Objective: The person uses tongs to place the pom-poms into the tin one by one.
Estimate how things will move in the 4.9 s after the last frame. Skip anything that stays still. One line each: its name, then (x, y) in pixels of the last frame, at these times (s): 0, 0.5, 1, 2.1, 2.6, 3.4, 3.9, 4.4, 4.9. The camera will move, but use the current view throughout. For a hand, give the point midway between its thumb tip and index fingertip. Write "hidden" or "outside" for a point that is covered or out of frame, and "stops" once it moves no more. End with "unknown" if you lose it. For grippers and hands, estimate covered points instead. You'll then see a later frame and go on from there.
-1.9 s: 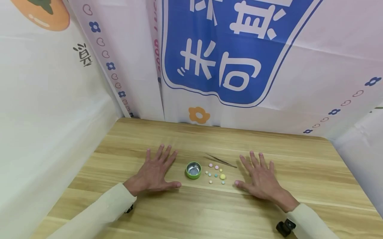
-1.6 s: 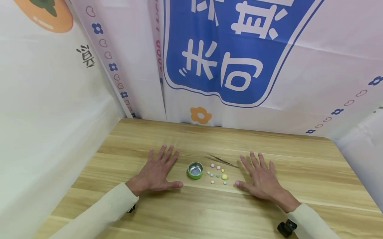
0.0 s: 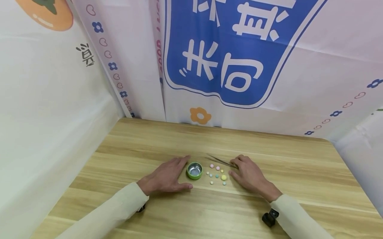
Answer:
right hand: (225, 167) (221, 165) (216, 163) (215, 162) (215, 162) (218, 161) (219, 161) (220, 164) (222, 165)

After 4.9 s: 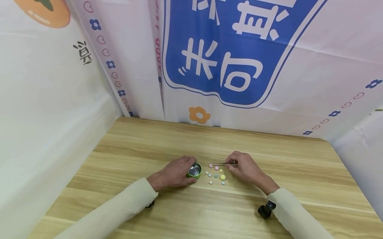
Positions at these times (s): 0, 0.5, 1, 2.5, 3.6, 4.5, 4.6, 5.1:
metal tweezers: (224, 163) (224, 164) (223, 164) (214, 167) (223, 165) (230, 165) stops
pink pom-pom: (211, 165) (211, 166) (209, 165) (199, 169) hidden hidden hidden hidden
right hand: (221, 165) (221, 165) (220, 165) (211, 169) (218, 167) (226, 167) stops

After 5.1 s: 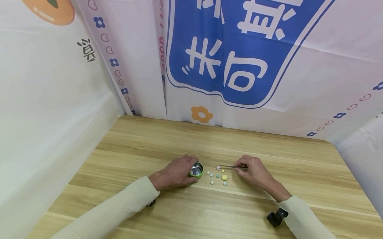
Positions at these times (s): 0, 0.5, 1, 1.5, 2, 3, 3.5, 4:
metal tweezers: (233, 167) (233, 167) (234, 167) (230, 166) (224, 167) (216, 168) stops
pink pom-pom: (218, 168) (219, 167) (219, 167) (215, 166) (209, 167) (200, 168) stops
right hand: (230, 169) (230, 169) (230, 169) (227, 167) (222, 168) (213, 170) stops

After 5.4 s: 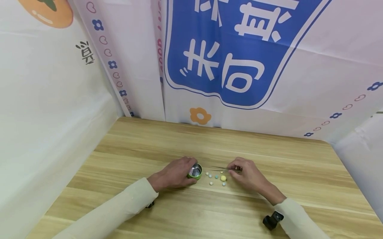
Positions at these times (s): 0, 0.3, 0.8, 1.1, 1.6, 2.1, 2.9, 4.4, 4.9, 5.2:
metal tweezers: (227, 169) (231, 171) (234, 171) (234, 171) (236, 171) (236, 172) (231, 170) (213, 171) stops
small yellow pom-pom: (221, 172) (221, 172) (221, 172) (221, 172) (221, 171) (222, 171) (217, 170) (198, 172) hidden hidden
right hand: (223, 170) (226, 172) (229, 173) (230, 173) (232, 173) (232, 174) (227, 171) (209, 173) stops

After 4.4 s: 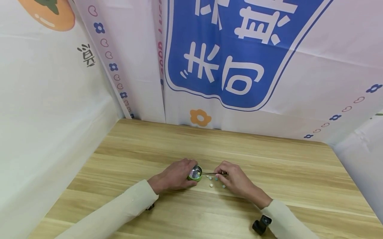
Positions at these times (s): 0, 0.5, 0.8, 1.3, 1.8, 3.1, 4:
metal tweezers: (213, 173) (214, 173) (214, 173) (218, 174) stops
right hand: (209, 175) (210, 175) (210, 175) (213, 175) (218, 175) stops

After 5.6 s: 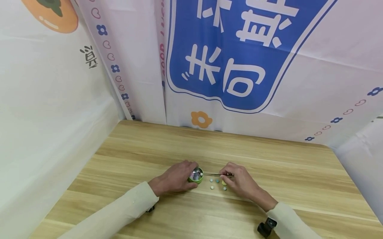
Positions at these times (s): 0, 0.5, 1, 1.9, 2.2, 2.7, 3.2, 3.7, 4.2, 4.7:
metal tweezers: (217, 175) (220, 174) (222, 175) (226, 178) (227, 179) (226, 179) (226, 177) (224, 175) (222, 174) (218, 174)
pale blue pom-pom: (211, 181) (211, 181) (211, 181) (211, 181) (211, 181) (211, 180) (211, 179) (209, 175) (206, 174) (203, 174)
right hand: (215, 176) (216, 176) (219, 176) (223, 180) (223, 181) (223, 180) (223, 179) (221, 176) (219, 174) (216, 175)

